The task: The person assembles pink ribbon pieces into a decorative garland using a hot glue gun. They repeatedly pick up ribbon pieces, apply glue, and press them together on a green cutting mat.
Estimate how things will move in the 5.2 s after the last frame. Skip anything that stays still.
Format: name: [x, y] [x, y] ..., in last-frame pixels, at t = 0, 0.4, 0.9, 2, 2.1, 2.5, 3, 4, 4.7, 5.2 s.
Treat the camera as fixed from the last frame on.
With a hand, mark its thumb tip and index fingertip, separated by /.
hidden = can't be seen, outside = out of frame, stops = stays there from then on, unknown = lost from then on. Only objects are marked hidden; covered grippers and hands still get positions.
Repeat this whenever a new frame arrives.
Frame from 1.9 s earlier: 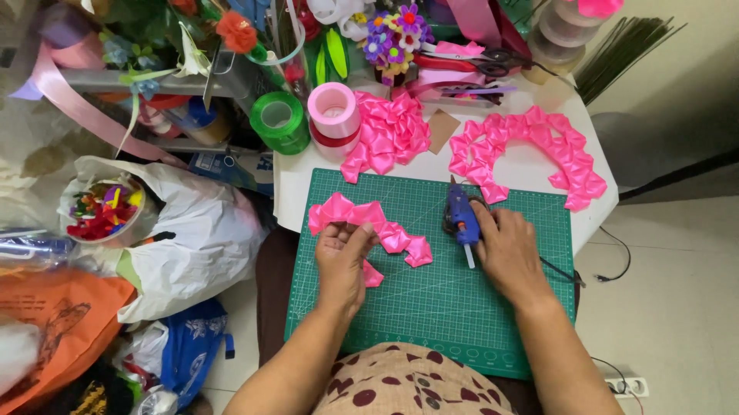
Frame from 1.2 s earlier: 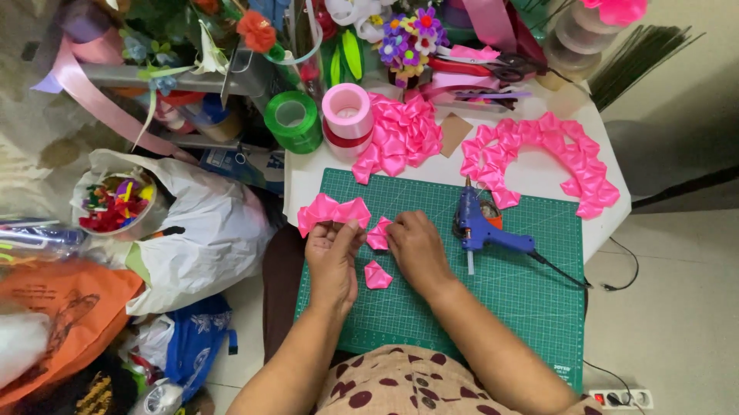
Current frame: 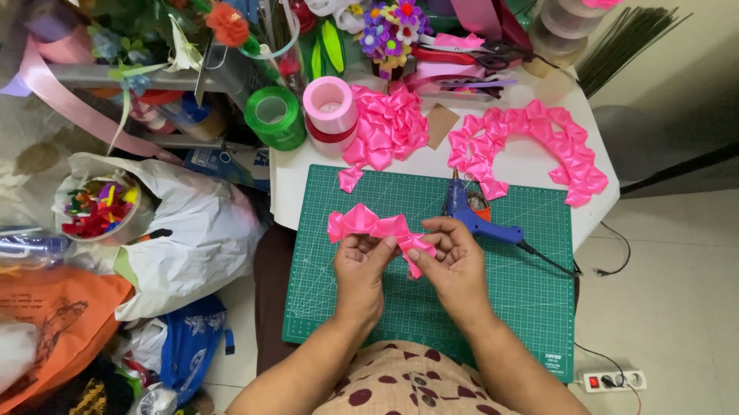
blue hot glue gun: [462, 211] [462, 211] [462, 211] [462, 211] [462, 211] [462, 211] [461, 213] [457, 280] [452, 281] [474, 228]
short pink ribbon garland strip: [369, 224] [373, 225] [375, 227] [391, 226] [391, 227] [392, 227] [373, 216] [378, 217] [379, 219] [362, 213]
folded pink ribbon petal: [419, 244] [420, 245] [421, 244] [421, 253] [421, 254] [419, 251] [399, 232] [412, 239] [413, 240] [388, 227]
left hand: [396, 236]/[379, 227] [398, 239]/[382, 227] [400, 244]/[382, 227] [421, 261]/[403, 230] [423, 263]/[405, 226] [413, 253]/[396, 221] [393, 240]/[373, 218] [388, 236]/[376, 219] [391, 237]/[378, 220] [378, 226]/[361, 218]
right hand: [413, 251]/[425, 225] [410, 250]/[423, 224] [409, 250]/[421, 226] [419, 245]/[433, 224] [419, 244]/[433, 224] [430, 237]/[420, 229] [488, 237]/[480, 203] [452, 298]/[454, 282] [448, 300]/[454, 290] [483, 243]/[487, 220]

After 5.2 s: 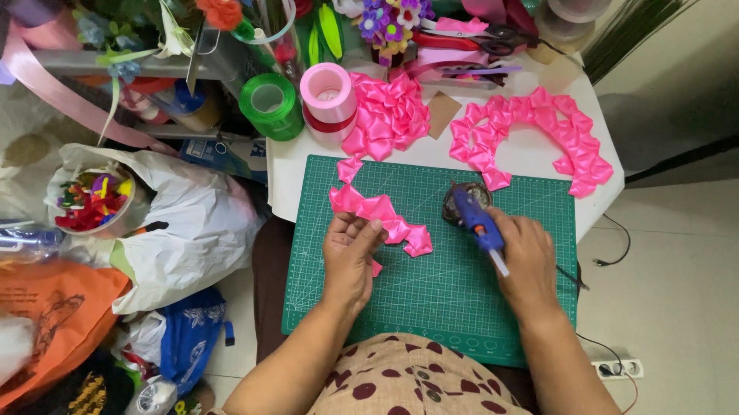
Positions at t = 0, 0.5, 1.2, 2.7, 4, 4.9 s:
blue hot glue gun: [478, 221] [466, 206] stops
short pink ribbon garland strip: [364, 206] [335, 195] [344, 203] [375, 214] [384, 219] [382, 216]
folded pink ribbon petal: [390, 220] [351, 201] [365, 211] [398, 217] [401, 221] [401, 222]
folded pink ribbon petal: [397, 232] [397, 232] [405, 228] [415, 229] [419, 233] [423, 239]
left hand: [379, 219]/[362, 211] [346, 207]/[335, 202] [357, 214]/[345, 208] [396, 224]/[377, 214] [399, 231]/[381, 214] [406, 238]/[382, 224]
right hand: [487, 237]/[491, 213] [492, 229]/[488, 195] [419, 224]/[410, 206] [411, 234]/[428, 239] [411, 233]/[430, 232] [410, 236]/[415, 236]

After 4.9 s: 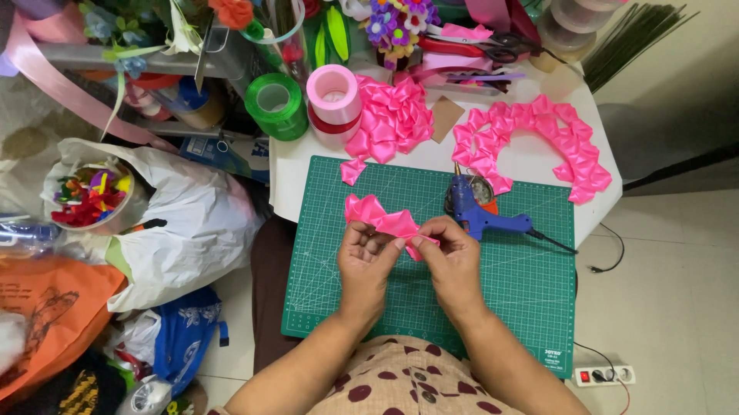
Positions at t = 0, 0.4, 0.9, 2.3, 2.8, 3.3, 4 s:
short pink ribbon garland strip: [383, 218] [388, 219] [411, 216] [396, 193] [382, 182] [368, 206] [372, 214]
folded pink ribbon petal: [424, 241] [430, 240] [438, 231] [420, 188] [415, 191] [412, 219] [418, 228]
left hand: [406, 240]/[382, 226] [381, 244]/[387, 232] [414, 251]/[391, 216] [403, 247]/[400, 231] [391, 257]/[445, 266] [399, 234]/[380, 213] [406, 231]/[387, 219]
right hand: [411, 238]/[415, 238] [419, 235]/[424, 238] [425, 227]/[429, 228] [402, 192]/[405, 189] [402, 191]/[402, 195] [400, 216]/[404, 219] [408, 226]/[415, 207]

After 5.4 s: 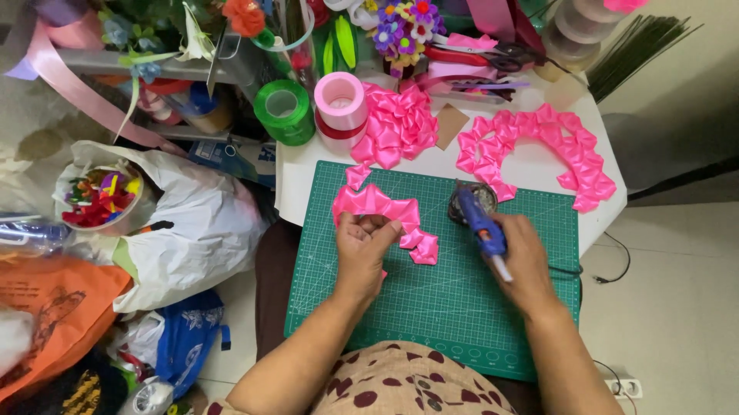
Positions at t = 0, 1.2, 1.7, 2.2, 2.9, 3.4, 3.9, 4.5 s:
blue hot glue gun: [480, 222] [479, 276] [481, 276] [481, 276] [474, 210] [469, 209] [475, 207] [475, 207]
short pink ribbon garland strip: [374, 204] [384, 205] [383, 207] [384, 207] [362, 199] [332, 195] [337, 206] [384, 217]
folded pink ribbon petal: [408, 212] [414, 212] [413, 212] [414, 213] [382, 202] [348, 197] [359, 205] [404, 218]
folded pink ribbon petal: [378, 232] [378, 232] [378, 232] [378, 232] [378, 232] [378, 232] [402, 234] [435, 237]
left hand: [397, 223]/[375, 211] [408, 227]/[387, 206] [409, 227]/[385, 197] [409, 227]/[385, 198] [378, 212]/[365, 210] [344, 206]/[334, 209] [360, 213]/[347, 215] [410, 229]/[396, 217]
right hand: [485, 250]/[488, 218] [470, 288]/[472, 279] [471, 287]/[472, 276] [471, 288]/[473, 281] [497, 225]/[489, 198] [486, 220]/[471, 194] [383, 228]/[384, 232] [425, 239]/[431, 226]

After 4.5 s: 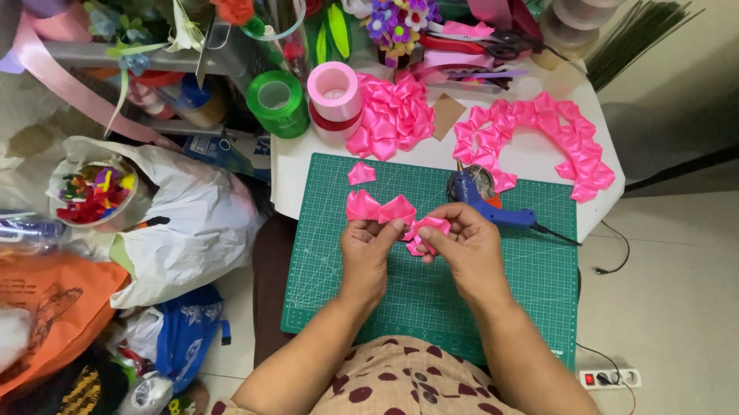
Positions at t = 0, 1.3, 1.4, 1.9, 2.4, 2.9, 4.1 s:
blue hot glue gun: [471, 198] [471, 198] [471, 198] [471, 198] [471, 198] [471, 198] [458, 265]
short pink ribbon garland strip: [380, 209] [395, 213] [394, 215] [394, 215] [397, 214] [392, 213] [366, 200]
folded pink ribbon petal: [431, 228] [434, 226] [433, 227] [431, 229] [438, 228] [427, 227] [395, 205]
left hand: [406, 221]/[392, 209] [417, 232]/[403, 209] [415, 231]/[401, 208] [418, 232]/[403, 207] [428, 245]/[409, 223] [423, 239]/[403, 222] [393, 218]/[371, 204]
right hand: [421, 230]/[427, 217] [417, 230]/[426, 215] [416, 232]/[420, 219] [423, 229]/[422, 226] [429, 224]/[428, 225] [419, 228]/[427, 203] [456, 284]/[461, 263]

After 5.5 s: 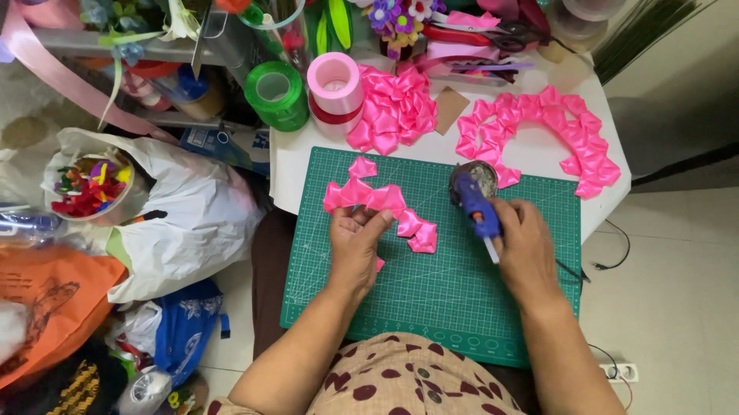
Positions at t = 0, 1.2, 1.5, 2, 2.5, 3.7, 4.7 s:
blue hot glue gun: [477, 206] [470, 207] [487, 192] [474, 138] [468, 140] [470, 205] [469, 204]
short pink ribbon garland strip: [364, 196] [342, 190] [344, 190] [344, 191] [347, 192] [345, 193] [354, 194]
folded pink ribbon petal: [391, 201] [368, 193] [371, 193] [371, 194] [373, 194] [372, 195] [385, 200]
folded pink ribbon petal: [408, 224] [408, 224] [408, 224] [408, 224] [408, 224] [408, 224] [412, 252]
left hand: [396, 209]/[368, 189] [370, 201]/[343, 183] [373, 202]/[347, 185] [373, 202]/[347, 188] [376, 203]/[350, 185] [374, 203]/[348, 190] [389, 204]/[362, 197]
right hand: [489, 226]/[492, 202] [490, 235]/[480, 200] [503, 224]/[511, 181] [476, 162]/[482, 131] [472, 167]/[477, 136] [512, 229]/[501, 190] [419, 249]/[409, 240]

